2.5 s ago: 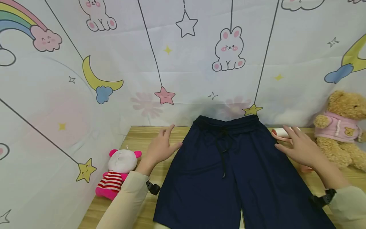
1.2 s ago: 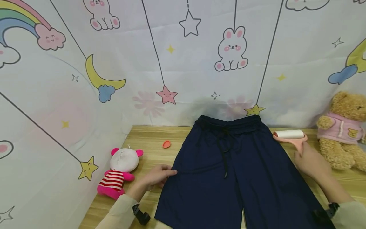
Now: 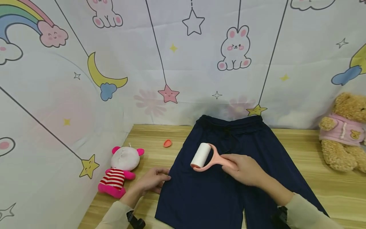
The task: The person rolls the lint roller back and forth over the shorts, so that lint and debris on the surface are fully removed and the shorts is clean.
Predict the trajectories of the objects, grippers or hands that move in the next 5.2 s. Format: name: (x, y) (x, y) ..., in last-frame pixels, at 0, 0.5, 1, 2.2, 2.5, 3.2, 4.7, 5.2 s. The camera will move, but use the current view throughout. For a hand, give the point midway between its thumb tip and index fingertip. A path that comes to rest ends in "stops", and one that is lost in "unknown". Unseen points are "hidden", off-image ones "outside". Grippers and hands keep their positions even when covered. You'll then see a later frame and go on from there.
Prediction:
pink lint roller with white roll: (216, 159) (190, 174) (189, 175) (217, 182) (229, 185) (255, 191) (233, 185) (212, 179)
right hand: (217, 160) (193, 174) (190, 174) (217, 181) (230, 184) (256, 190) (234, 184) (212, 178)

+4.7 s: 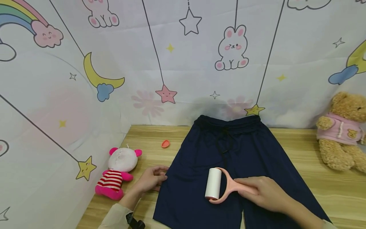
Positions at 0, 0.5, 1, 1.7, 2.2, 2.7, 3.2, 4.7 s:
pink lint roller with white roll: (231, 185) (210, 179) (193, 177) (186, 176) (187, 174) (192, 155) (195, 149) (224, 154)
right hand: (232, 184) (210, 179) (194, 176) (186, 175) (187, 173) (192, 156) (195, 149) (225, 154)

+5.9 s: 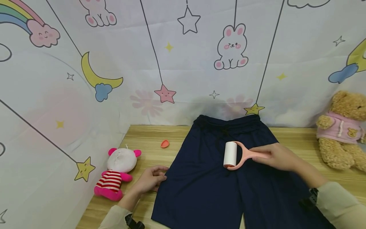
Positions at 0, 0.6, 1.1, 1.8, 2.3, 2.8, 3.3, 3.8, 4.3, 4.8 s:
pink lint roller with white roll: (246, 154) (238, 154) (228, 153) (208, 153) (200, 151) (195, 150) (194, 149) (200, 139) (201, 135) (204, 135)
right hand: (247, 153) (239, 154) (229, 153) (209, 153) (200, 151) (195, 151) (195, 149) (199, 140) (202, 136) (204, 136)

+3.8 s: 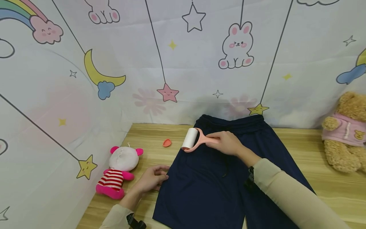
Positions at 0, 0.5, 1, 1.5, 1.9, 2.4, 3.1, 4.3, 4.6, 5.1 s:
pink lint roller with white roll: (202, 139) (203, 135) (206, 135) (217, 136) (225, 137) (234, 139) (243, 142) (220, 139) (214, 138) (214, 138)
right hand: (202, 139) (204, 135) (207, 136) (217, 137) (226, 138) (235, 140) (244, 142) (220, 140) (214, 139) (214, 138)

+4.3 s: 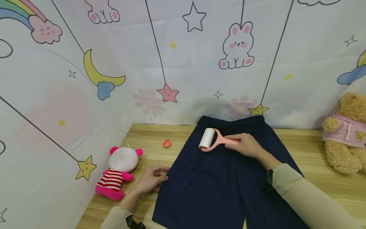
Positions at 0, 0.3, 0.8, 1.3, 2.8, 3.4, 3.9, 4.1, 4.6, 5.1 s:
pink lint roller with white roll: (220, 139) (214, 138) (214, 139) (232, 132) (256, 140) (269, 142) (282, 144) (287, 144) (297, 145) (297, 147)
right hand: (220, 140) (215, 140) (215, 139) (232, 134) (257, 140) (270, 142) (283, 144) (288, 145) (298, 145) (298, 147)

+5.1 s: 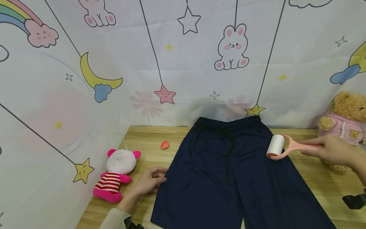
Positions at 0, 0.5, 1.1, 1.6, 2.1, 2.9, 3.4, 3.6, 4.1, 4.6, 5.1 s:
pink lint roller with white roll: (293, 146) (284, 144) (266, 142) (255, 141) (257, 141) (254, 160) (256, 160) (260, 161) (273, 161) (288, 162) (300, 163)
right hand: (294, 146) (286, 144) (268, 143) (256, 142) (258, 143) (256, 159) (258, 159) (262, 160) (275, 160) (289, 160) (301, 162)

